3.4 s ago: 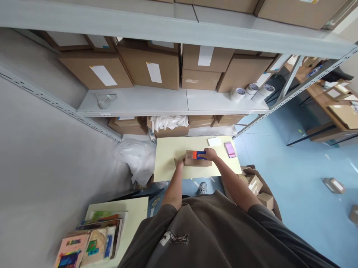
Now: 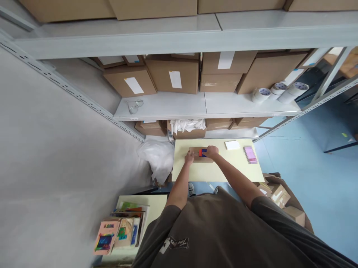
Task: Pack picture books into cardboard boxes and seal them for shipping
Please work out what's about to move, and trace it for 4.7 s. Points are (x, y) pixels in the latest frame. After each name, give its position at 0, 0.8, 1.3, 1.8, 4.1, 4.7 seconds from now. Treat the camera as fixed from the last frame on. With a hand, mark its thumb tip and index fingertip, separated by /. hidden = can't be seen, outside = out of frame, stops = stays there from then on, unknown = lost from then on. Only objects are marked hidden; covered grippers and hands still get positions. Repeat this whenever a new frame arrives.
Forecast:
small brown cardboard box: (201, 155) (221, 158) (213, 155) (205, 156) (210, 150) (208, 148)
orange and blue tape dispenser: (204, 153) (248, 161) (230, 156) (206, 151) (234, 162) (234, 162)
left hand: (194, 151)/(192, 150) (213, 154)/(211, 152) (202, 151)/(199, 152) (199, 148)/(200, 148) (209, 160)/(203, 151) (223, 146)/(223, 141)
right hand: (204, 153)/(208, 151) (250, 161)/(254, 162) (233, 155)/(238, 156) (208, 152)/(212, 149) (216, 162)/(221, 154) (234, 151)/(235, 145)

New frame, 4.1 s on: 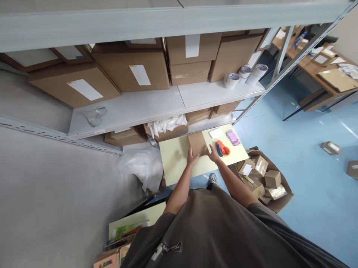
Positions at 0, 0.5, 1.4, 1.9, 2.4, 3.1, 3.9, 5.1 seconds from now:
left hand: (199, 154)/(191, 147) (209, 137)/(208, 132) (210, 134)/(208, 135) (215, 131)/(213, 132) (216, 133)/(211, 126) (219, 130)/(221, 125) (225, 132)/(225, 126) (230, 131)/(226, 132)
right hand: (206, 154)/(209, 145) (220, 139)/(219, 133) (217, 138)/(216, 133) (225, 130)/(223, 127) (228, 128)/(229, 131) (233, 131)/(232, 125) (230, 130)/(229, 131) (234, 129)/(233, 129)

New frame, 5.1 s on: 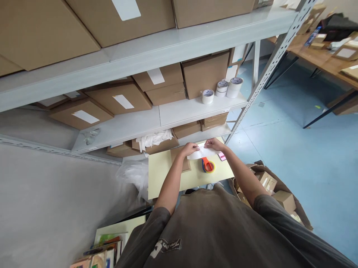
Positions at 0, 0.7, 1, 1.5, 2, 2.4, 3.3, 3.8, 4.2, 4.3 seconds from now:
white shipping label: hidden hidden (189, 149) (179, 149) (184, 151) (187, 156) (162, 159) (138, 166) stops
white label backing paper: hidden hidden hidden hidden hidden hidden (179, 156) (154, 148) (156, 140) hidden
left hand: (200, 149)/(199, 151) (199, 142)/(199, 143) (190, 153)/(188, 154) (183, 156)/(182, 156) (185, 156)/(180, 153) (183, 154)/(185, 154) (152, 159)/(155, 160) (131, 166)/(137, 166) stops
right hand: (203, 148)/(205, 147) (204, 145)/(203, 146) (193, 144)/(190, 141) (189, 156)/(189, 157) (190, 155)/(191, 158) (191, 156)/(191, 158) (185, 151)/(187, 153) (154, 147)/(160, 148) (153, 143)/(157, 142) (153, 147)/(157, 146)

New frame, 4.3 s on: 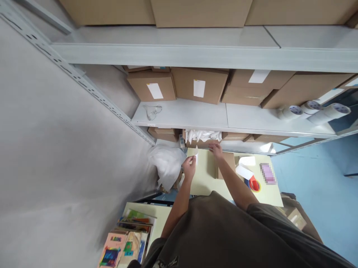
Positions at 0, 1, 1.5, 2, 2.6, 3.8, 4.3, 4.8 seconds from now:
small brown cardboard box: (225, 165) (225, 165) (225, 165) (225, 165) (214, 165) outside outside outside
white shipping label: (195, 156) (230, 163) (225, 163) (226, 164) hidden hidden hidden hidden
left hand: (194, 156)/(196, 157) (228, 166)/(226, 170) (225, 166)/(221, 169) (228, 168)/(224, 159) (217, 172)/(207, 159) outside/(354, 251) outside outside
right hand: (211, 143)/(212, 143) (234, 168)/(233, 169) (229, 169)/(231, 166) (231, 172)/(230, 167) (221, 174)/(220, 170) outside outside outside

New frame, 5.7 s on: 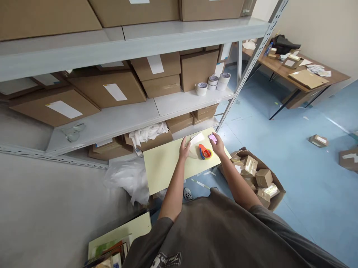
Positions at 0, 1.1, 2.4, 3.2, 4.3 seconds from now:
orange and blue tape dispenser: (204, 153) (205, 146) (192, 117) (190, 109) (186, 103)
left hand: (190, 141)/(186, 136) (192, 150)/(191, 145) (180, 116)/(181, 118) (174, 107)/(175, 108) (173, 137)/(170, 132)
right hand: (210, 139)/(211, 132) (205, 151)/(205, 147) (195, 125)/(193, 119) (193, 113)/(190, 108) (181, 115)/(177, 109)

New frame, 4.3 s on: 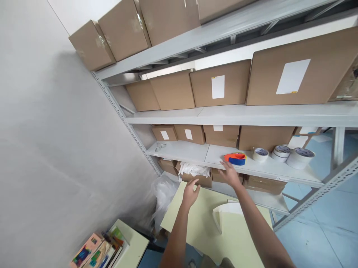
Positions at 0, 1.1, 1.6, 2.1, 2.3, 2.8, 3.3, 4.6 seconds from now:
peach picture book: hidden (77, 261) (81, 261) (78, 267) (79, 262) (119, 223) (188, 201) (199, 184)
left hand: (200, 185)/(200, 179) outside/(91, 263) outside outside outside (113, 228)/(119, 223) (185, 207)/(187, 202) (197, 188)/(201, 180)
right hand: (219, 169)/(219, 163) (123, 237)/(122, 227) (101, 255)/(98, 245) outside/(90, 260) (97, 249)/(105, 237) (128, 216)/(134, 211) (194, 204)/(197, 199) (199, 191)/(205, 187)

